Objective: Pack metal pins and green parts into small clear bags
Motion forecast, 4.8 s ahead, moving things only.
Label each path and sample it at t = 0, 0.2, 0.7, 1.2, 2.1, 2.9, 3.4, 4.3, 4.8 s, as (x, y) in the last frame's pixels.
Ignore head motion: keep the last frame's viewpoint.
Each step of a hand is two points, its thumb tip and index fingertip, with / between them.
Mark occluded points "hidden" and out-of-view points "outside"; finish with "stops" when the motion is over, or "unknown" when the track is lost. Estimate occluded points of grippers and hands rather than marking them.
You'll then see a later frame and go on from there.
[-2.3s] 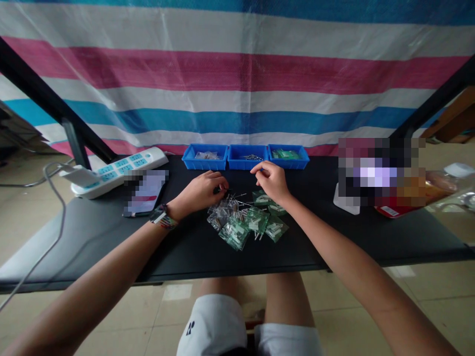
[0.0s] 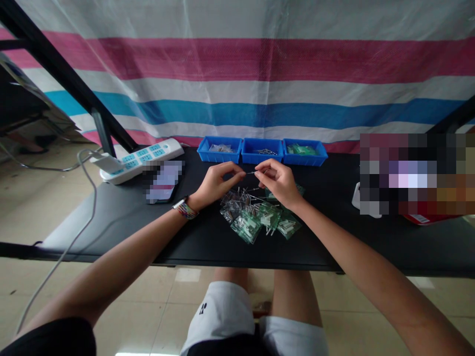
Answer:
thin metal pin: (250, 173) (251, 173) (249, 174) (250, 172) (251, 173) (253, 188) (254, 176) stops
left hand: (247, 175)/(243, 179) (246, 174)/(243, 181) (246, 174)/(242, 179) (246, 174)/(241, 178) (245, 172)/(244, 181) (251, 189)/(250, 189) (251, 180)/(248, 182) (246, 173)/(241, 180) (246, 176)/(244, 176)
right hand: (254, 172)/(258, 174) (255, 174)/(258, 174) (254, 172)/(256, 176) (253, 171)/(257, 174) (257, 175)/(261, 173) (260, 188)/(257, 189) (257, 175)/(258, 173) (254, 172)/(258, 174) (256, 169)/(258, 173)

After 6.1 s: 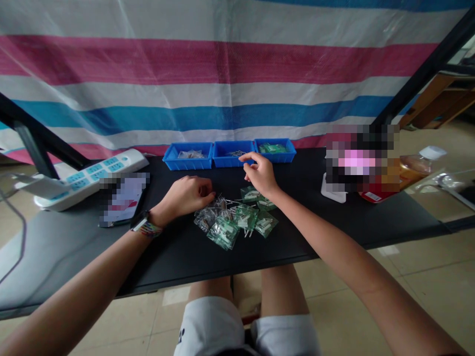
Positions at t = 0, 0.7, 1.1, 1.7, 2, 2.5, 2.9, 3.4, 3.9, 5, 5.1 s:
thin metal pin: hidden hidden (219, 183) (220, 183) (221, 181) (219, 176) (220, 178) (220, 180) (221, 178) (231, 190) (229, 187)
left hand: (213, 195)/(208, 198) (215, 195)/(214, 194) (219, 182)/(216, 185) (223, 182)/(215, 181) (220, 178)/(213, 181) (214, 174)/(210, 183) (215, 179)/(210, 188) (215, 179)/(212, 193) (216, 178)/(218, 191) (222, 194)/(226, 194) (224, 192)/(224, 189)
right hand: (246, 166)/(240, 161) (241, 171)/(236, 173) (225, 186)/(223, 184) (221, 186)/(221, 184) (223, 180)/(227, 184) (224, 181)/(227, 176) (224, 176)/(228, 179) (224, 177)/(228, 179) (224, 179)/(228, 177) (242, 188)/(239, 189) (239, 186)/(237, 187)

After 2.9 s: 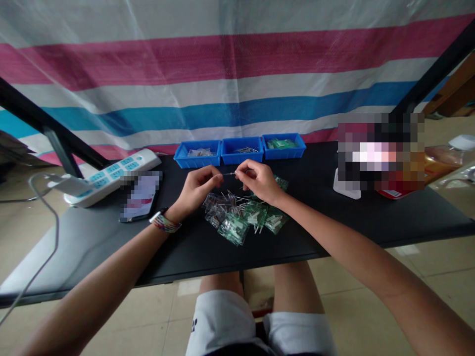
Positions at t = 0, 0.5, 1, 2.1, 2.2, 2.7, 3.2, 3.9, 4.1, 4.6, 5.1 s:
thin metal pin: (229, 174) (229, 176) (230, 174) (240, 186) (239, 184) (235, 179) (234, 175) (233, 177) (244, 156) (253, 149) hidden
left hand: (225, 175)/(220, 184) (224, 176)/(222, 189) (226, 174)/(228, 187) (232, 190)/(235, 190) (233, 188)/(234, 185) (230, 182)/(230, 185) (229, 180)/(229, 182) (228, 178)/(225, 187) (224, 181)/(226, 185) (222, 194)/(225, 194) (224, 183)/(222, 184)
right hand: (234, 172)/(238, 176) (233, 173)/(237, 175) (234, 175)/(237, 174) (251, 184)/(248, 185) (248, 183)/(246, 183) (238, 178)/(238, 176) (235, 176)/(240, 176) (235, 178)/(242, 175) (247, 157)/(250, 156) (262, 157)/(256, 157) (253, 164)/(249, 164)

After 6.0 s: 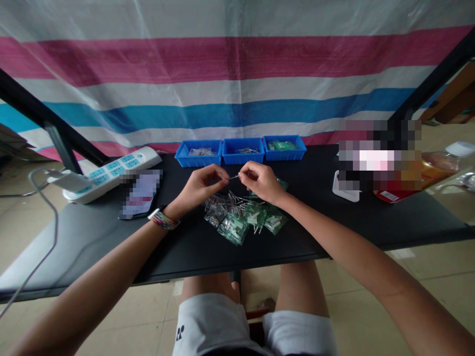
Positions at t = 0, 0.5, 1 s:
left hand: (232, 182)/(228, 180) (229, 174)/(222, 179) (228, 171)/(224, 182)

